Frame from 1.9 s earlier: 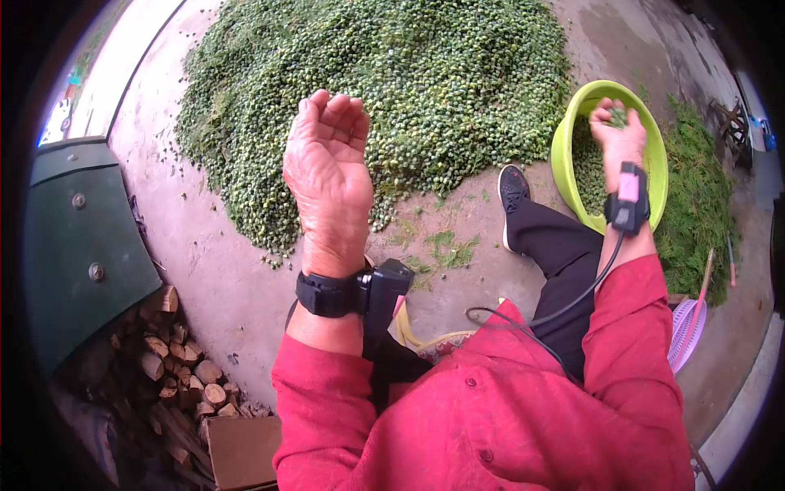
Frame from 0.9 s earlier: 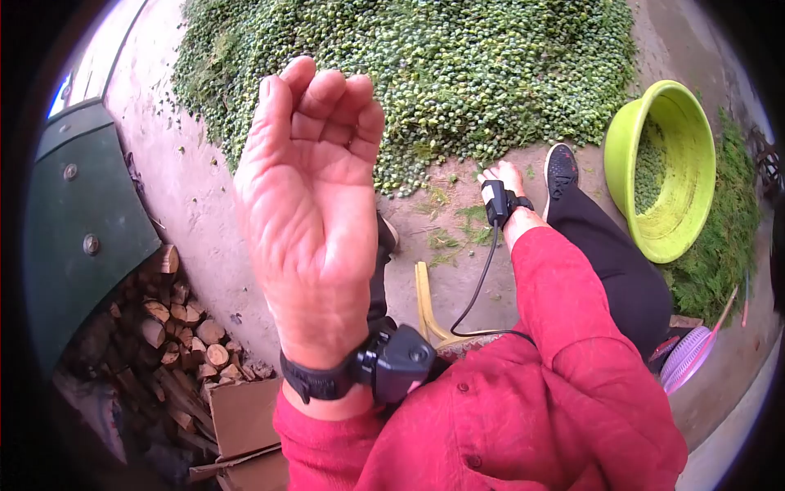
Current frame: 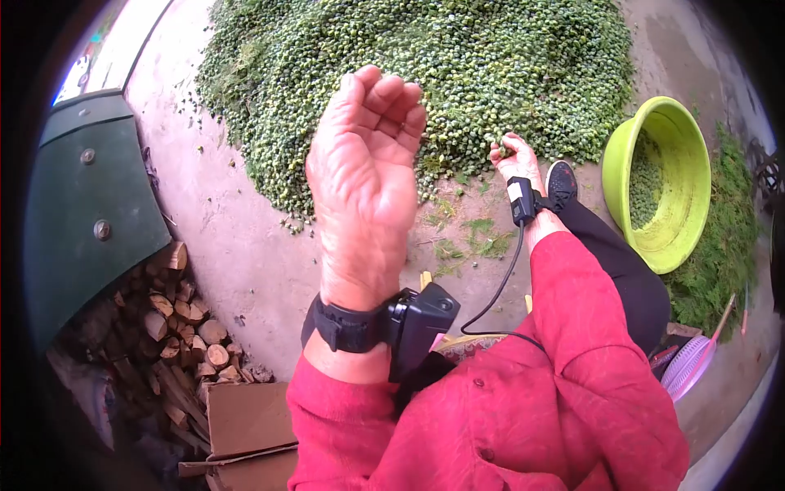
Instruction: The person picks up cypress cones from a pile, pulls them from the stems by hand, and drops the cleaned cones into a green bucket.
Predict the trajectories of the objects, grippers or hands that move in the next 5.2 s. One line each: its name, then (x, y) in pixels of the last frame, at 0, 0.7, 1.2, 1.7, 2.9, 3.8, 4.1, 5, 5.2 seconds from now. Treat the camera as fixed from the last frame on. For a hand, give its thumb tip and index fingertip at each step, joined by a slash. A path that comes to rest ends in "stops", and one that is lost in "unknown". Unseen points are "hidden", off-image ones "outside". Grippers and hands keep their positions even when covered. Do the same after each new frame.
handful of green cypress cones: (505, 151) (396, 131) (445, 122) (447, 109) (287, 150) (273, 165) (297, 164) (439, 185) (419, 172)
left hand: (345, 79)/(368, 76) (346, 88)/(399, 63) (390, 75)/(443, 51) (386, 63)/(436, 62) (250, 126)/(271, 110) (242, 148)/(263, 133) (257, 127)/(291, 134) (423, 104)/(446, 132) (399, 93)/(434, 114)
right hand: (504, 139)/(508, 134) (397, 136)/(385, 110) (460, 149)/(435, 96) (476, 89)/(481, 69) (456, 106)/(457, 104) (410, 94)/(424, 92) (437, 86)/(437, 88) (450, 123)/(444, 117) (449, 87)/(446, 102)

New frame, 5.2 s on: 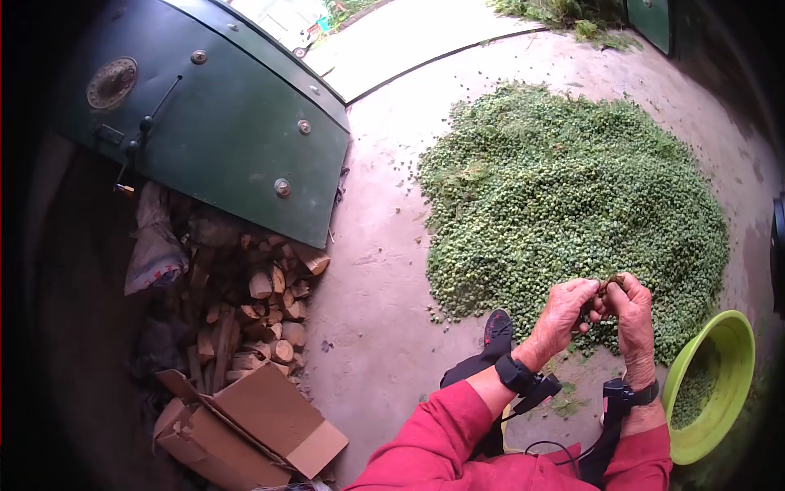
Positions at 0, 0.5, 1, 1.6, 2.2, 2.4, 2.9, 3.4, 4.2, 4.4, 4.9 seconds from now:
handful of green cypress cones: (585, 313) (590, 300) (595, 311) (597, 317) (600, 310) (598, 312) (595, 315) (594, 314) (591, 305) (590, 302) (589, 297)
bunch of cypress stems: (612, 282) (625, 272) (623, 294) (633, 296) (631, 290) (628, 291) (626, 293) (645, 289) (639, 291) (645, 285) (646, 287)
left hand: (594, 277)/(601, 291) (598, 271)/(604, 275) (610, 283)/(607, 288) (616, 296)/(615, 297) (613, 285)/(614, 278) (614, 288)/(616, 284) (614, 291)/(616, 291) (611, 289)/(613, 285) (616, 298)/(617, 296) (610, 295)/(611, 290) (578, 259)/(602, 274)
right hand: (610, 282)/(606, 288) (625, 275)/(614, 276) (613, 298)/(615, 288) (624, 299)/(623, 303) (624, 292)/(617, 292) (621, 295)/(614, 296) (619, 297)/(613, 305) (639, 282)/(627, 285) (630, 287)/(623, 288) (638, 285)/(631, 281) (642, 280)/(629, 273)

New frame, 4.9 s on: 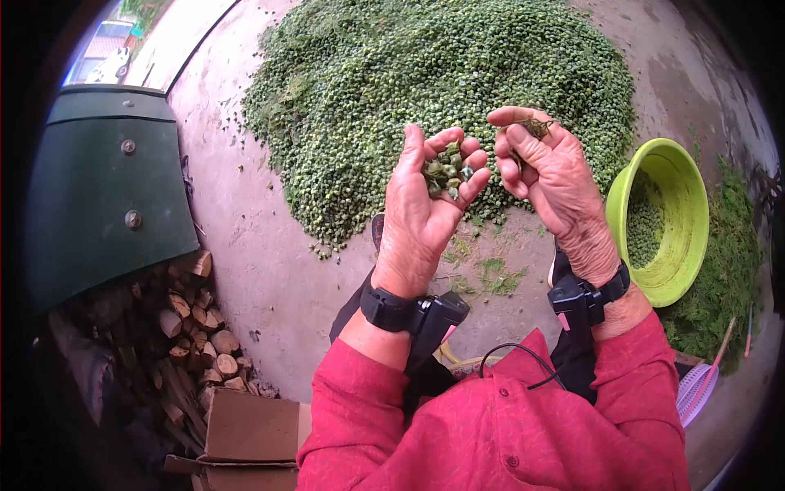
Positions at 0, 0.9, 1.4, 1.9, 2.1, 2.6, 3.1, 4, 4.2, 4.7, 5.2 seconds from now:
handful of green cypress cones: (446, 172) (462, 174) (468, 186) (465, 189) (468, 192) (454, 180) (456, 168) (463, 163) (461, 160) (464, 160) (471, 174)
bunch of cypress stems: (532, 129) (516, 144) (518, 133) (520, 137) (519, 145) (532, 144) (530, 143) (527, 140) (526, 142) (541, 141) (511, 169)
left hand: (406, 127)/(454, 134) (425, 133)/(472, 137) (462, 138)/(479, 142) (468, 140)/(475, 149) (473, 144)/(478, 152) (455, 148)/(460, 135) (406, 130)/(463, 128) (426, 133)/(470, 123) (424, 132)/(467, 121) (426, 134)/(470, 122) (440, 131)/(483, 123)
right hand: (519, 121)/(494, 118) (491, 146)/(487, 139) (499, 135)/(494, 141) (498, 137)/(489, 133) (491, 143)/(483, 143) (517, 126)/(504, 119) (479, 164)/(467, 153) (512, 128)/(503, 122) (511, 131)/(500, 127) (530, 121)/(518, 127) (494, 169)/(483, 150)

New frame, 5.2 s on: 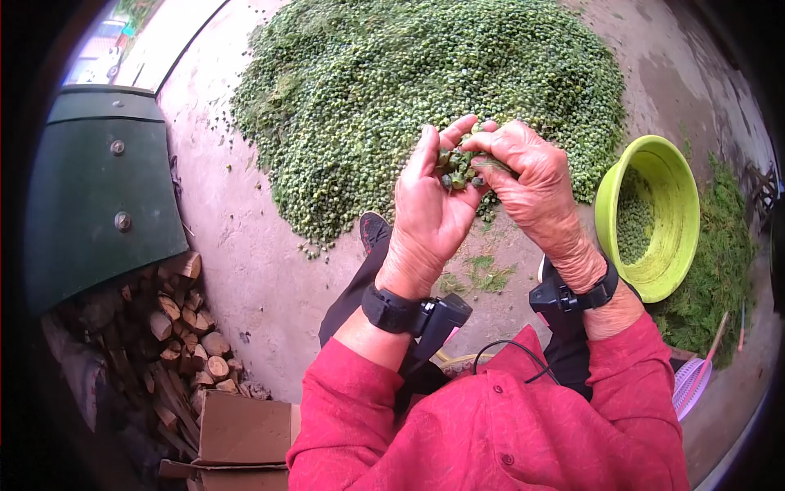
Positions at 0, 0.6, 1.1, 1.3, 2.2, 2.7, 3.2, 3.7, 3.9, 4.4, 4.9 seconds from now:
handful of green cypress cones: (459, 169) (463, 160) (463, 171) (463, 173) (532, 206) (627, 214) hidden hidden hidden hidden hidden
bunch of cypress stems: (499, 164) (526, 132) (525, 132) (520, 137) (591, 176) (645, 210) (671, 227) (682, 199) hidden hidden hidden
left hand: (427, 126)/(471, 118) (421, 129)/(472, 121) (475, 152)/(473, 133) (467, 141)/(466, 132) (547, 183)/(545, 169) (637, 185)/(637, 191) (660, 196)/(644, 207) (457, 216)/(462, 223) (447, 211)/(455, 218) (466, 193)/(479, 203) (458, 162)/(462, 162)
right hand: (482, 164)/(471, 145) (500, 130)/(493, 134) (507, 129)/(500, 130) (495, 140)/(488, 137) (579, 166)/(571, 176) (637, 210)/(635, 212) (670, 222)/(667, 223) (676, 189)/(665, 181) (666, 185)/(653, 174) (665, 188)/(657, 185) (656, 189)/(649, 184)

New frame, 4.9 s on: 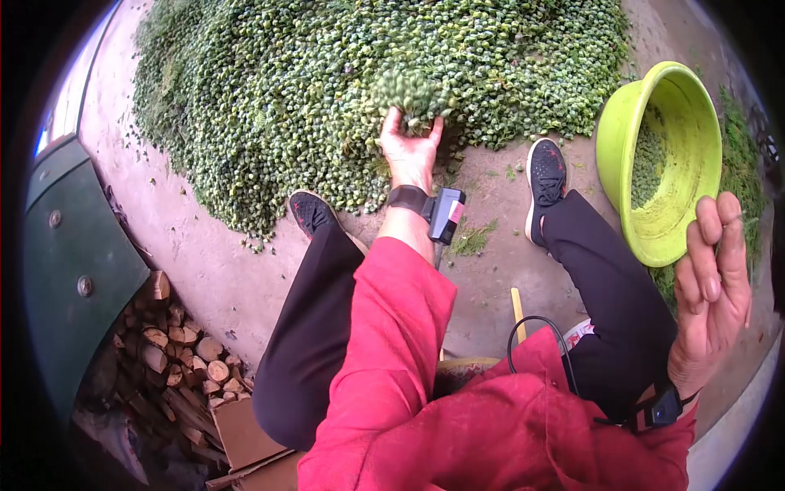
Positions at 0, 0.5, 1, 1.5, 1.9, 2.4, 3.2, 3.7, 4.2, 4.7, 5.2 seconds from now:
bunch of cypress stems: hidden (681, 248) (631, 427) (392, 451) hidden hidden hidden hidden hidden hidden hidden
handful of green cypress cones: (413, 104) (399, 125) (352, 294) (271, 341) (179, 309) (202, 291) (328, 352) (352, 382) (354, 384) (238, 313) (268, 276)
left hand: (391, 108)/(399, 102) (360, 93)/(388, 95) (171, 243)/(278, 99) (142, 285)/(174, 252) (96, 273)/(90, 224) (95, 251)/(96, 156) (182, 268)/(254, 230) (289, 339)/(321, 293) (333, 340)/(363, 339) (121, 278)/(158, 162) (142, 216)/(171, 117)
right hand: (736, 224)/(726, 208) (734, 187)/(684, 225) (699, 442)/(628, 411) (346, 434)/(316, 454) outside (303, 452)/(221, 485) (371, 348)/(360, 289) (406, 301)/(359, 248) (472, 265)/(436, 244) (426, 391)/(377, 328) (377, 368)/(334, 404)

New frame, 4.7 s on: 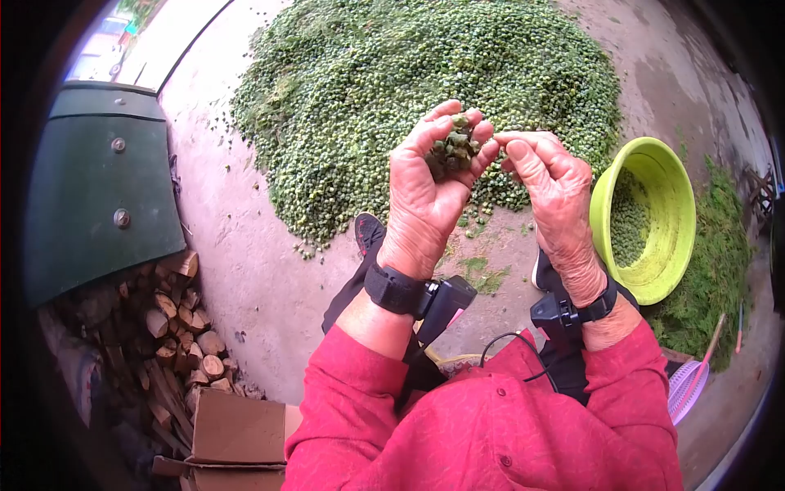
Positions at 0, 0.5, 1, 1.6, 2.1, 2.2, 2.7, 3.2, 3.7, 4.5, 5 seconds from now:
handful of green cypress cones: (453, 147) (464, 143) (471, 146) (469, 138) (485, 155) (484, 151) (457, 136) (503, 162) (503, 162) hidden hidden
left hand: (441, 113)/(454, 104) (427, 112)/(470, 99) (432, 116)/(476, 100) (425, 107)/(472, 86) (454, 118)/(500, 106) (447, 119)/(491, 104) (417, 111)/(459, 87) (452, 117)/(506, 106) (423, 125)/(467, 106) (566, 182)/(561, 158) (573, 191)/(573, 170)
right hand: (510, 149)/(501, 140) (496, 158)/(497, 140) (492, 155)/(499, 143) (501, 157)/(505, 144) (507, 140)/(513, 137) (520, 131)/(519, 129) (531, 159)/(524, 176) (547, 122)/(508, 109) (537, 125)/(508, 120) (505, 184)/(502, 181) (481, 206)/(481, 194)

